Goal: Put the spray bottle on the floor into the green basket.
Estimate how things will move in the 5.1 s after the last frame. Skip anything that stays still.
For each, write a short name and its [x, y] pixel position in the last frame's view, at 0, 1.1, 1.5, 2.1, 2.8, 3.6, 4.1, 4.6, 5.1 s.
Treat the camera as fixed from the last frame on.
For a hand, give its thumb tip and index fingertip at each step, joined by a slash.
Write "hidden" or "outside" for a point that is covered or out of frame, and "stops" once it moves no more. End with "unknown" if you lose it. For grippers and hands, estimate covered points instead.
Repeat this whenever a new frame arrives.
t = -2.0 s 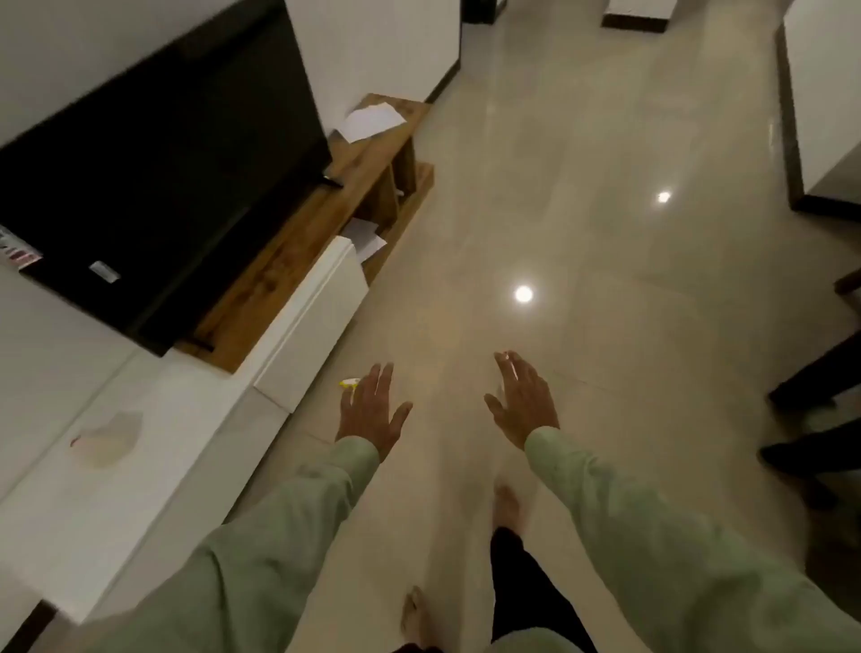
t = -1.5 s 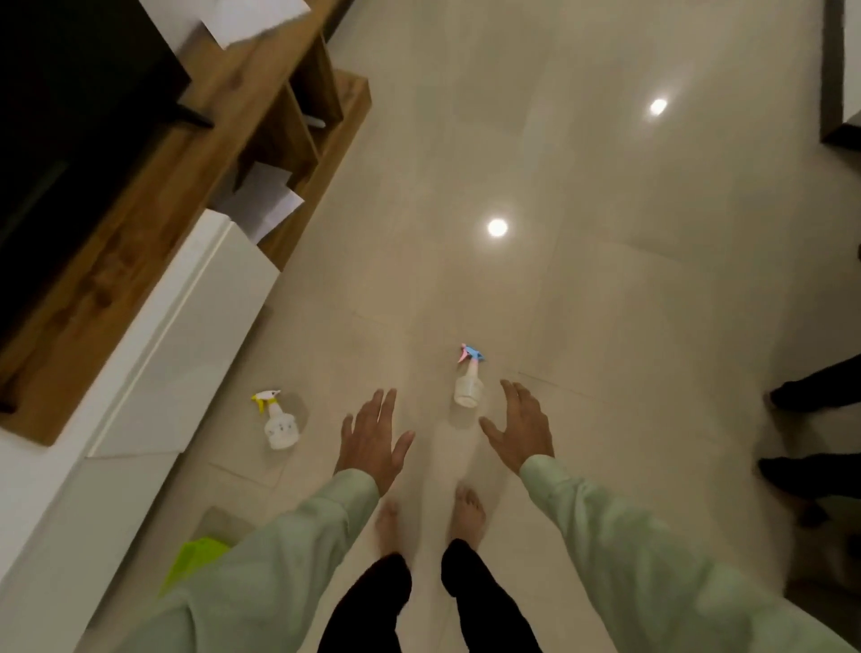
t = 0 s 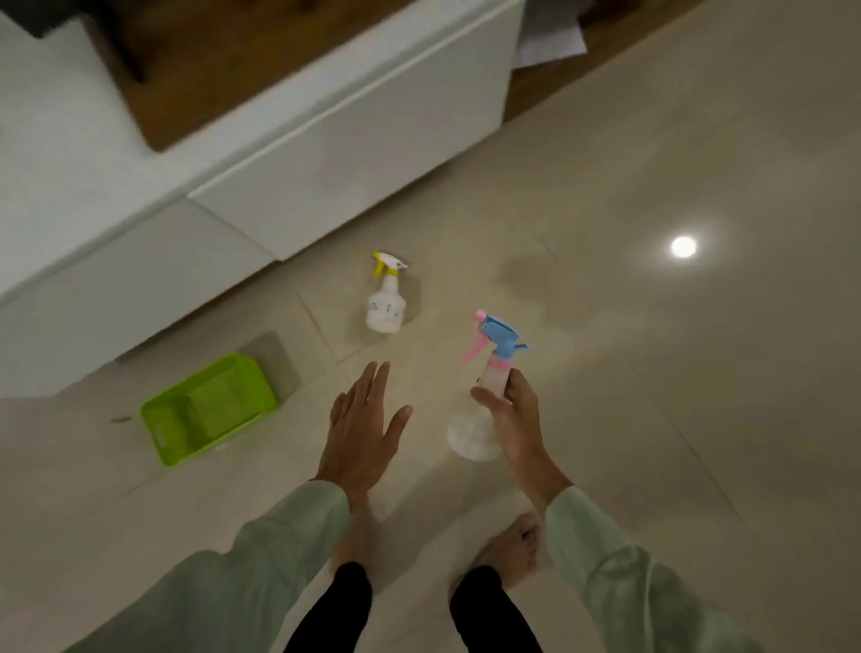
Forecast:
spray bottle with blue and pink trigger: [487, 393] [198, 377] [212, 381] stops
spray bottle with yellow trigger: [386, 296] [386, 296] [386, 296] [386, 296] [383, 295] [315, 324] [133, 379] [125, 414] [157, 421]
left hand: [405, 403]/[383, 360] [157, 394]/[141, 377] [169, 399]/[155, 382] [154, 377]/[140, 357] [336, 301]/[322, 282] [265, 334]/[251, 312] [71, 412]/[55, 387] [66, 440]/[57, 420] [108, 432]/[97, 416]
right hand: [476, 398]/[482, 389] [189, 386]/[198, 371] [201, 391]/[219, 381] [212, 383]/[245, 353] [364, 290]/[406, 281] [296, 324]/[313, 315] [113, 378]/[129, 368] [105, 423]/[128, 399] [150, 433]/[165, 410]

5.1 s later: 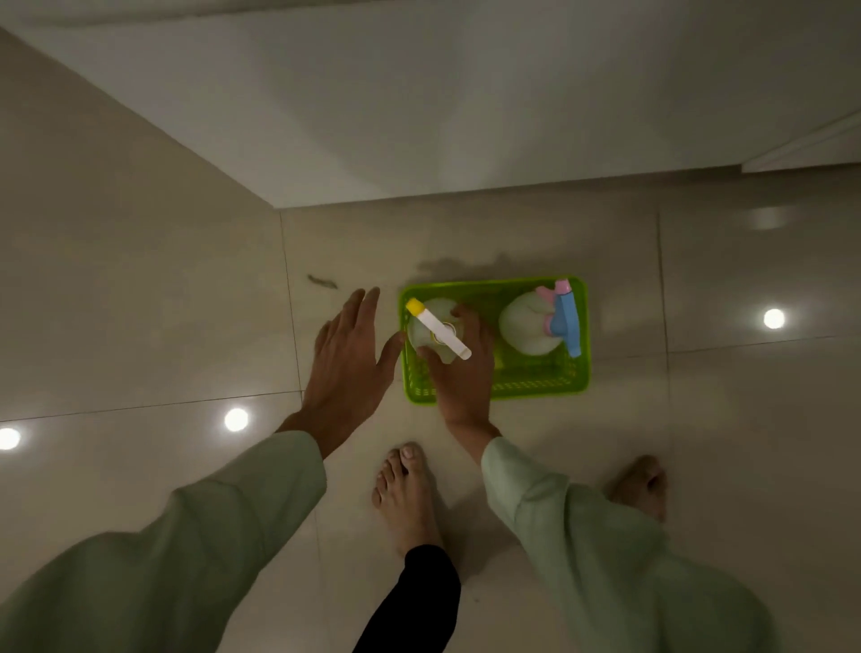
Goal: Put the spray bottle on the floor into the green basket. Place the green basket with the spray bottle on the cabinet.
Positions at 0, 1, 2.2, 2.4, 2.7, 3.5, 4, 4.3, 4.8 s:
spray bottle with red collar: outside outside outside [662, 84] [568, 337] [499, 345] [496, 364] [504, 371] [500, 365]

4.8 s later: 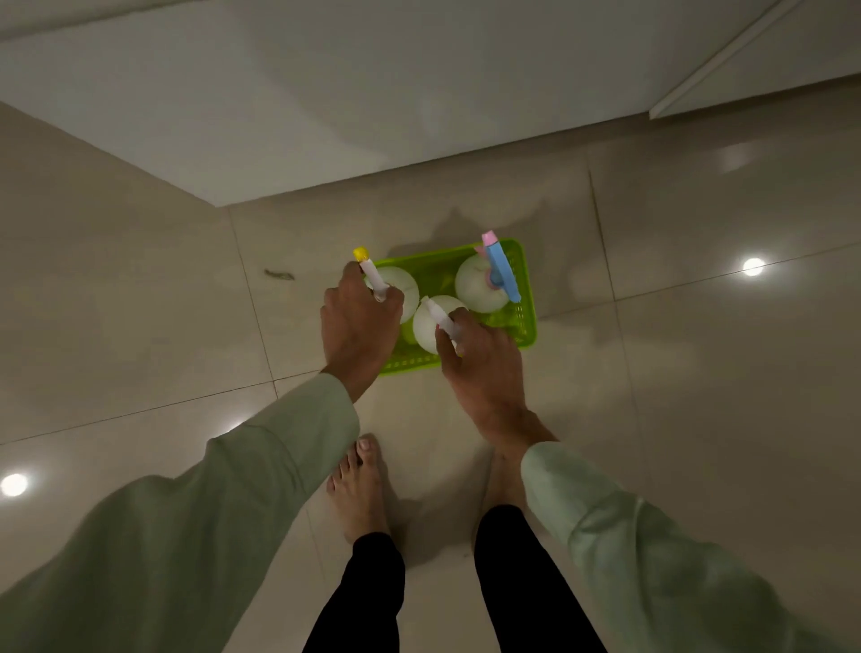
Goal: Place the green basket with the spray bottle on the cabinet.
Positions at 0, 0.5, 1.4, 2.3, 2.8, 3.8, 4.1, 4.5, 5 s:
spray bottle with blue and pink trigger: [488, 279] [488, 279] [480, 273] [481, 277] [488, 273] outside outside outside outside
spray bottle with yellow trigger: [389, 288] [393, 287] [395, 286] [388, 293] [385, 293] outside outside outside outside
spray bottle with red collar: [441, 324] [445, 327] [445, 328] [445, 328] [447, 332] hidden outside outside outside
green plastic basket: [445, 307] [445, 307] [445, 307] [445, 307] [444, 310] outside outside outside outside
left hand: [390, 288]/[369, 282] [397, 285]/[378, 269] [393, 283]/[376, 269] [373, 343]/[336, 323] [359, 357]/[349, 316] unknown
right hand: [443, 329]/[453, 323] [425, 333]/[458, 318] [492, 265]/[502, 270] [515, 318]/[529, 291] [546, 330]/[524, 309] outside outside outside [519, 111]/[475, 151]

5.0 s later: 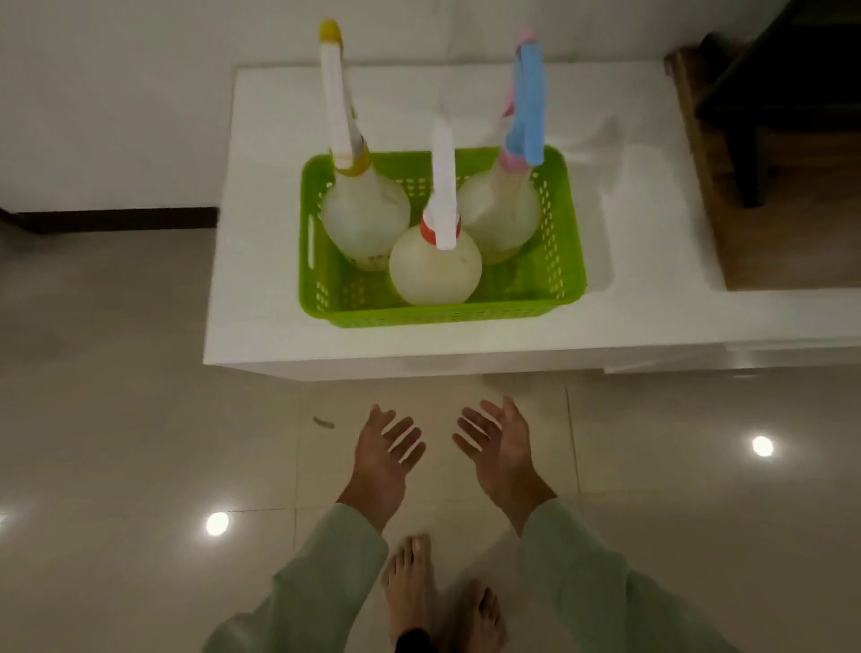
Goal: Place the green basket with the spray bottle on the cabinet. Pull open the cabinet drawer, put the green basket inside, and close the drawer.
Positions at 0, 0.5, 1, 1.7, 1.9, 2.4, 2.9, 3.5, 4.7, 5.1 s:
spray bottle with blue and pink trigger: [506, 182] [506, 182] [506, 182] [506, 182] [506, 182] [506, 182] [503, 189] [547, 334] [526, 422] [519, 419]
spray bottle with yellow trigger: [359, 189] [359, 189] [359, 189] [359, 189] [359, 189] [359, 189] [361, 192] [386, 344] [423, 425] [430, 421]
spray bottle with red collar: [437, 242] [437, 242] [437, 242] [437, 242] [437, 242] [437, 242] [437, 244] [477, 420] [480, 476] [478, 464]
green plastic basket: [441, 238] [441, 238] [441, 238] [441, 238] [441, 238] [441, 238] [439, 237] [473, 391] [479, 456] [479, 447]
white cabinet drawer: [424, 366] [440, 357] [464, 406] [471, 433] [477, 453] [480, 473] stops
left hand: [380, 406]/[399, 415] [361, 375]/[391, 366] [414, 471]/[422, 453] [425, 491]/[432, 466] [425, 540]/[434, 515] [408, 467]/[406, 430] [326, 275]/[318, 243] [340, 448]/[341, 376] [393, 494]/[390, 463] [401, 481]/[399, 454]
right hand: [501, 399]/[476, 406] [505, 368]/[468, 363] [484, 465]/[480, 445] [505, 499]/[484, 461] [516, 552]/[490, 506] [534, 471]/[536, 428] [564, 270]/[543, 248] [611, 433]/[587, 389] [572, 472]/[561, 447] [557, 456]/[551, 444]

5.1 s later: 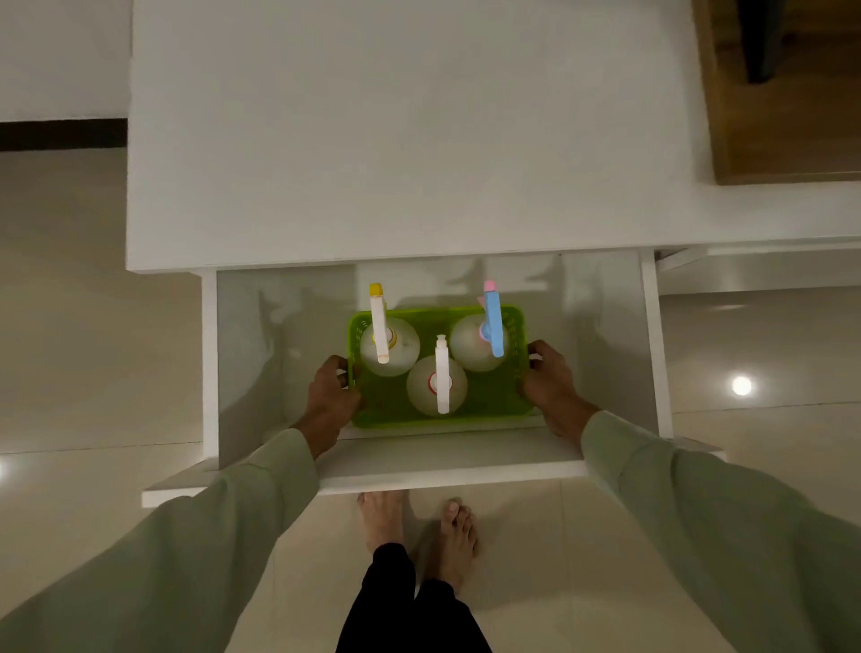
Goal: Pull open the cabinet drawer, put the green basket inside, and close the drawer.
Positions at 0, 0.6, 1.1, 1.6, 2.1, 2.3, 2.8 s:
spray bottle with blue and pink trigger: [482, 338] [481, 341] [481, 341] [475, 307] hidden hidden hidden
spray bottle with yellow trigger: [387, 341] [384, 346] [384, 346] [377, 311] hidden hidden hidden
spray bottle with red collar: [437, 382] [437, 388] [437, 388] [428, 352] hidden hidden hidden
green plastic basket: [439, 366] [437, 368] [437, 368] [430, 335] hidden hidden hidden
white cabinet drawer: [436, 380] [436, 380] [430, 377] [422, 353] [423, 287] [421, 279] [413, 276]
left hand: [359, 401]/[357, 375] [349, 408]/[337, 366] [400, 505]/[408, 472] [388, 451]/[396, 419] [386, 300]/[386, 228] [384, 274]/[387, 229] [366, 276]/[387, 230]
right hand: [521, 375]/[515, 364] [529, 387]/[534, 358] [499, 487]/[478, 463] [509, 441]/[480, 407] [502, 293]/[476, 217] [504, 273]/[475, 211] [487, 278]/[467, 218]

